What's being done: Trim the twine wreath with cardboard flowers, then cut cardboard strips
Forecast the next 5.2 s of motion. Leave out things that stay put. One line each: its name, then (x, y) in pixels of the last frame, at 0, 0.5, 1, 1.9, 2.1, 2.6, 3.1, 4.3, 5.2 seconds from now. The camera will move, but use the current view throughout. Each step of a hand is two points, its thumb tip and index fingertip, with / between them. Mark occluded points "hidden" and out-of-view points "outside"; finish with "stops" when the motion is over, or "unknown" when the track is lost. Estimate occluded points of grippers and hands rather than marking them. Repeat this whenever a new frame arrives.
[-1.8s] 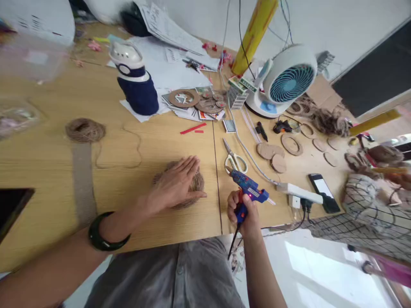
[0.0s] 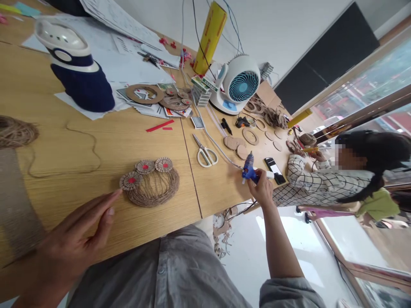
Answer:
blue hot glue gun: (249, 169) (237, 171) (237, 166) stops
white-handled scissors: (203, 150) (203, 150) (203, 150) (202, 150) (203, 150) (204, 152) (214, 168) (216, 159) (218, 158)
left hand: (114, 214)/(118, 192) (107, 217)/(109, 197) (110, 213)/(111, 196) (122, 212)/(128, 204) (122, 213)/(129, 204) (179, 147)/(181, 141) (188, 146)/(190, 150) (187, 141)/(189, 146) (184, 140)/(188, 143)
right hand: (249, 178)/(255, 171) (239, 178)/(244, 175) (212, 177)/(211, 176) (206, 158)/(206, 153) (205, 157)/(208, 152) (208, 161)/(211, 152) (215, 170)/(214, 174) (218, 150)/(216, 162) (218, 152)/(214, 159)

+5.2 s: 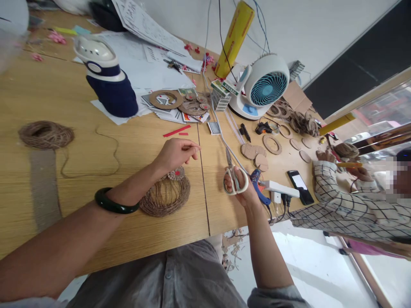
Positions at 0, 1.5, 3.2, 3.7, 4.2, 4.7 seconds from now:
white-handled scissors: (232, 172) (172, 198) (240, 183) (249, 186) (254, 192) (213, 211)
left hand: (198, 150)/(201, 152) (104, 143)/(117, 140) (118, 96)/(134, 91) (219, 133)/(221, 138) (232, 157)/(234, 162) (157, 140)/(162, 144)
right hand: (233, 165)/(228, 171) (175, 207)/(175, 191) (233, 186)/(234, 177) (250, 195)/(241, 185) (263, 199)/(249, 201) (207, 225)/(210, 213)

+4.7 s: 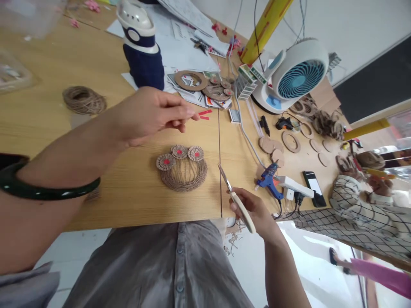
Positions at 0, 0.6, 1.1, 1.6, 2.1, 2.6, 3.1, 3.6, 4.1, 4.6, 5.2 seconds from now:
white-handled scissors: (232, 194) (210, 193) (206, 189) (207, 187) (209, 187) (198, 195) (190, 188) (186, 190) (194, 197) (212, 204) (253, 189)
left hand: (192, 115)/(197, 119) (163, 154)/(168, 159) (188, 160)/(190, 163) (194, 160)/(196, 159) (196, 159)/(195, 163) (179, 149)/(180, 150) (174, 147)/(175, 147) (158, 145)/(160, 146) (169, 147)/(170, 153) (212, 157)/(211, 160) (227, 136)/(226, 140)
right hand: (228, 205)/(228, 196) (209, 190)/(206, 198) (205, 185)/(202, 193) (206, 185)/(201, 190) (208, 189)/(204, 189) (202, 191)/(190, 199) (197, 183)/(184, 196) (193, 183)/(178, 195) (203, 196)/(186, 203) (221, 207)/(202, 211) (259, 188)/(244, 189)

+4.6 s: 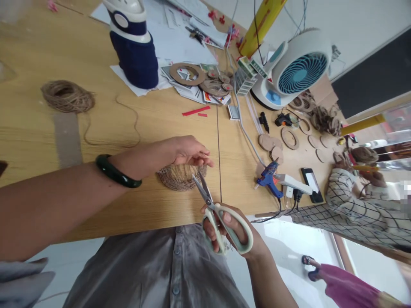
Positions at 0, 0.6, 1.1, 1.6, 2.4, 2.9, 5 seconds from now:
white-handled scissors: (213, 209) (254, 190) (246, 195) (195, 180) (225, 177) (241, 169) (244, 176)
left hand: (212, 157)/(211, 161) (227, 135)/(226, 139) (228, 118)/(228, 122) (208, 112)/(207, 119) (196, 98)/(193, 108) (197, 72)/(203, 86) (310, 240)/(289, 233)
right hand: (223, 213)/(203, 216) (261, 189)/(245, 189) (250, 194)/(237, 194) (194, 192)/(197, 175) (225, 187)/(227, 173) (239, 176)/(244, 168) (290, 267)/(291, 264)

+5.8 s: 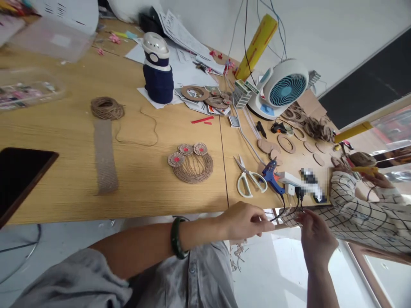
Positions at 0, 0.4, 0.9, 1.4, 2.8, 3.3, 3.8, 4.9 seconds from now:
twine wreath with cardboard flowers: (191, 163) (191, 163) (191, 163) (191, 163) (191, 163) (191, 163) (191, 163) (178, 204)
left hand: (276, 226)/(266, 229) (181, 185)/(185, 166) (196, 186)/(183, 145) (196, 190)/(186, 147) (168, 185)/(172, 166) (171, 190)/(166, 159) (172, 185)/(160, 157) (173, 219)/(179, 219)
right hand: (305, 215)/(301, 210) (201, 168)/(204, 150) (185, 172)/(188, 148) (185, 170)/(187, 150) (216, 173)/(211, 165) (217, 176)/(212, 166) (214, 174)/(212, 159) (223, 210)/(217, 197)

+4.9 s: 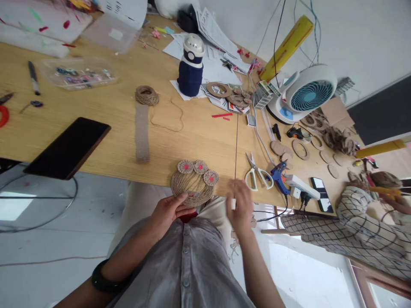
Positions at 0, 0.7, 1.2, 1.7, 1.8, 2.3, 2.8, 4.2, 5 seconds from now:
white-handled scissors: (255, 169) (253, 175) (260, 182) (230, 189) (227, 188) (227, 187) (225, 196) (224, 197) (222, 201)
twine wreath with cardboard flowers: (193, 184) (189, 184) (185, 182) (184, 181) (186, 182) (186, 184) (182, 182) (179, 185) (178, 190)
left hand: (190, 192)/(193, 195) (190, 195)/(193, 194) (186, 194)/(188, 192) (184, 192)/(186, 190) (186, 194)/(188, 193) (189, 194)/(190, 189) (186, 192)/(187, 188) (182, 196)/(182, 191) (182, 200)/(182, 196)
right hand: (231, 194)/(228, 182) (249, 180)/(255, 177) (256, 183)/(250, 178) (222, 192)/(222, 186) (217, 191)/(219, 185) (218, 187)/(219, 183) (214, 204)/(215, 196) (213, 204)/(217, 204) (212, 208)/(216, 208)

